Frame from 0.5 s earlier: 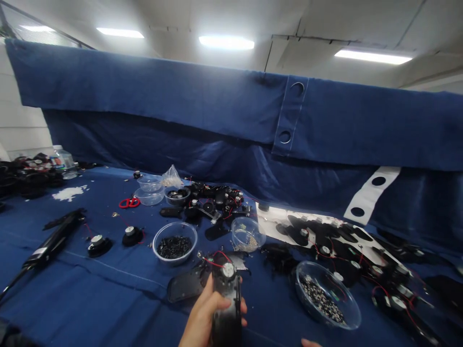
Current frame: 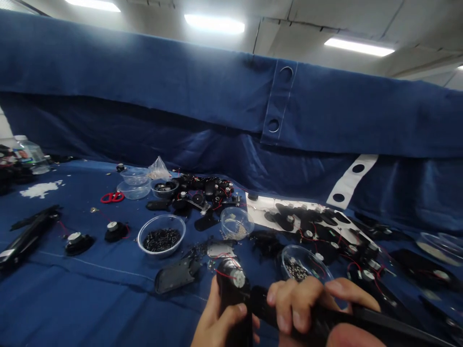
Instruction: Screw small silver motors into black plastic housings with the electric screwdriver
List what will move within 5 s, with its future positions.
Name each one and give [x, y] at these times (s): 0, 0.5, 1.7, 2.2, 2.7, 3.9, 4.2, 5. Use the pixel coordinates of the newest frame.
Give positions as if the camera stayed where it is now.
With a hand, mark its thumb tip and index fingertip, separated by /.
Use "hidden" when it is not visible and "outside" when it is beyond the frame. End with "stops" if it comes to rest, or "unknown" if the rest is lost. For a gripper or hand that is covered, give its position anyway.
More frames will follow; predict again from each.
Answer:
black plastic housing with silver motor and red wires: [234, 301] [218, 300] [237, 302] [240, 298] [240, 297] [223, 274] [228, 273] [227, 277]
black electric screwdriver: hidden hidden [356, 328] [357, 317] [354, 314] [378, 312] [376, 320] [363, 331]
left hand: [245, 300]/[231, 271] [226, 276]/[223, 272] [250, 294]/[239, 272] [254, 292]/[239, 275] [254, 287]/[234, 270] [247, 273]/[224, 256] [249, 271]/[228, 254] [250, 278]/[223, 257]

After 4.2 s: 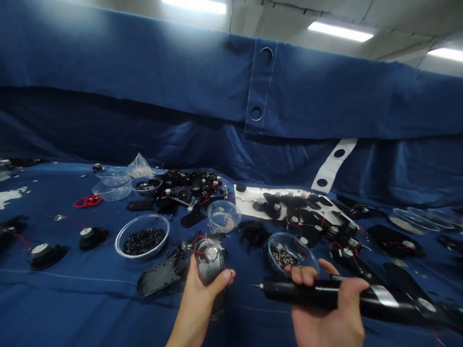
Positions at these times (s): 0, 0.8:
black electric screwdriver: [351, 299] [340, 310]
right hand: [368, 277]/[322, 262] [358, 296]/[309, 272]

